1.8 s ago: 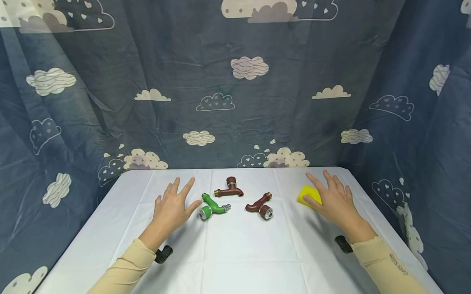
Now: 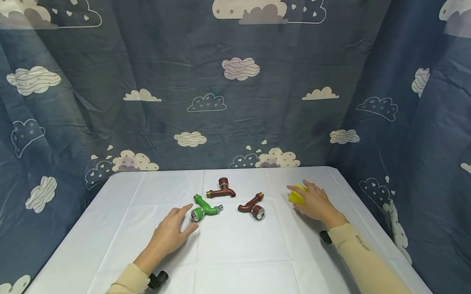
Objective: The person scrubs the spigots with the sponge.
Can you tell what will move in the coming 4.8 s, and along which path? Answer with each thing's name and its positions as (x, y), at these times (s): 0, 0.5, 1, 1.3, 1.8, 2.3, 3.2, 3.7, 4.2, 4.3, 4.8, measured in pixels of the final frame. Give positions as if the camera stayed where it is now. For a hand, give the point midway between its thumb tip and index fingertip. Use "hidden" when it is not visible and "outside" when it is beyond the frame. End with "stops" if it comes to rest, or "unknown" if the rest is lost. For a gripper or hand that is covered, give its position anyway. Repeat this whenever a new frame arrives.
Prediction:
yellow sponge: (297, 196) (297, 196) (296, 195) (296, 195) (297, 194) (302, 197) (304, 201) (304, 204) (302, 205) (301, 205) (295, 203)
left hand: (202, 213) (203, 215) (204, 216) (204, 215) (204, 208) (208, 206) (210, 209) (210, 209) (205, 205) (204, 204) (209, 198)

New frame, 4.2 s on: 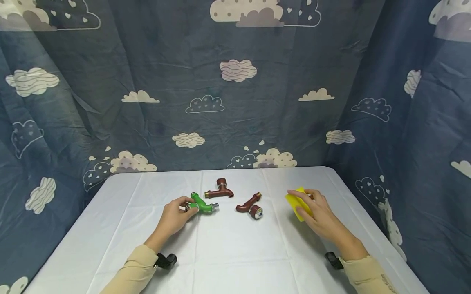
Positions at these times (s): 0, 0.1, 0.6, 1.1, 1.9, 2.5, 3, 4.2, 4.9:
green spigot: (201, 205) (201, 205) (207, 202) (217, 204) (223, 214) (226, 221) stops
yellow sponge: (298, 203) (298, 204) (291, 201) (269, 202) (238, 220) (247, 207) (243, 209) stops
left hand: (203, 205) (202, 204) (207, 197) (214, 199) (228, 205) (226, 209) stops
right hand: (298, 199) (297, 199) (291, 198) (271, 204) (238, 229) (245, 213) (239, 217) stops

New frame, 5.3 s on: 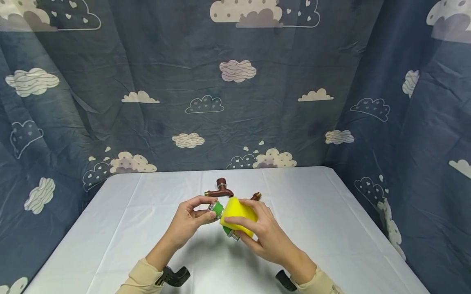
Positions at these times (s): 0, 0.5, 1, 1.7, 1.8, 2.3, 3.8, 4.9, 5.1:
yellow sponge: (238, 216) (237, 223) (242, 210) (246, 204) (246, 204) (233, 215) (250, 197) (243, 201) (243, 197)
left hand: (225, 207) (225, 207) (225, 212) (223, 212) (222, 212) (220, 207) (221, 210) (218, 206) (214, 203)
right hand: (238, 225) (237, 232) (241, 220) (246, 206) (245, 207) (233, 224) (249, 201) (247, 195) (251, 188)

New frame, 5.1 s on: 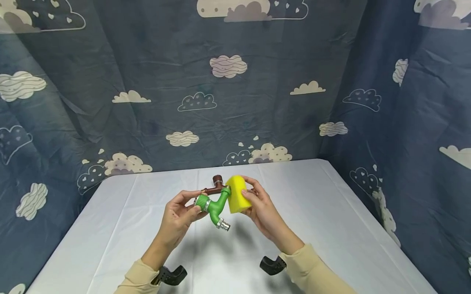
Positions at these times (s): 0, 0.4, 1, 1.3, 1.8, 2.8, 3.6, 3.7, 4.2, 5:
green spigot: (214, 208) (214, 195) (218, 186) (216, 184) (214, 188) (220, 206) (209, 208) (209, 208) (216, 205) (212, 203)
yellow sponge: (238, 194) (235, 191) (233, 191) (230, 195) (227, 193) (235, 187) (224, 196) (224, 195) (229, 190) (232, 194)
left hand: (209, 200) (208, 198) (220, 194) (220, 191) (215, 194) (219, 207) (214, 200) (215, 201) (218, 205) (213, 206)
right hand: (246, 184) (248, 180) (243, 183) (235, 188) (228, 196) (236, 191) (225, 205) (225, 205) (229, 198) (236, 189)

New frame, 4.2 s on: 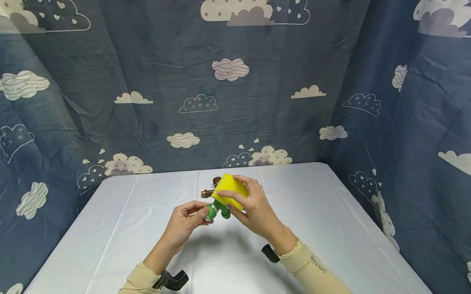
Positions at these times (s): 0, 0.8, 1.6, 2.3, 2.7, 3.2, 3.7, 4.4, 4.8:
yellow sponge: (230, 192) (233, 196) (229, 200) (239, 191) (233, 198) (243, 194) (235, 202) (229, 205) (224, 200)
left hand: (218, 207) (214, 207) (215, 207) (214, 206) (213, 205) (212, 206) (217, 208) (212, 198) (216, 192)
right hand: (230, 199) (237, 190) (232, 197) (241, 189) (234, 199) (245, 191) (238, 200) (233, 202) (230, 197)

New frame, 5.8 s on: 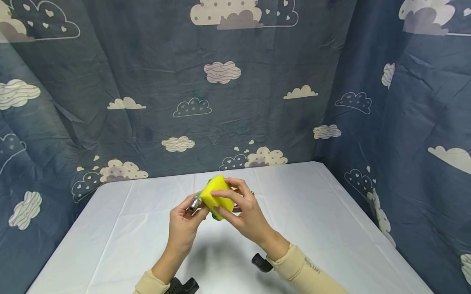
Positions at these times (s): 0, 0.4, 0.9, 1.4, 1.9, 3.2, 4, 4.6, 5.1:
green spigot: (200, 201) (202, 205) (201, 204) (198, 209) (202, 210) (205, 200) (204, 199) (201, 209) (209, 217)
yellow sponge: (217, 197) (219, 194) (219, 195) (220, 198) (224, 201) (228, 198) (225, 187) (224, 205) (230, 215)
left hand: (216, 200) (212, 202) (214, 203) (210, 209) (216, 210) (212, 201) (212, 197) (215, 209) (217, 218)
right hand: (222, 201) (221, 204) (221, 205) (222, 205) (226, 202) (240, 191) (229, 196) (227, 208) (230, 213)

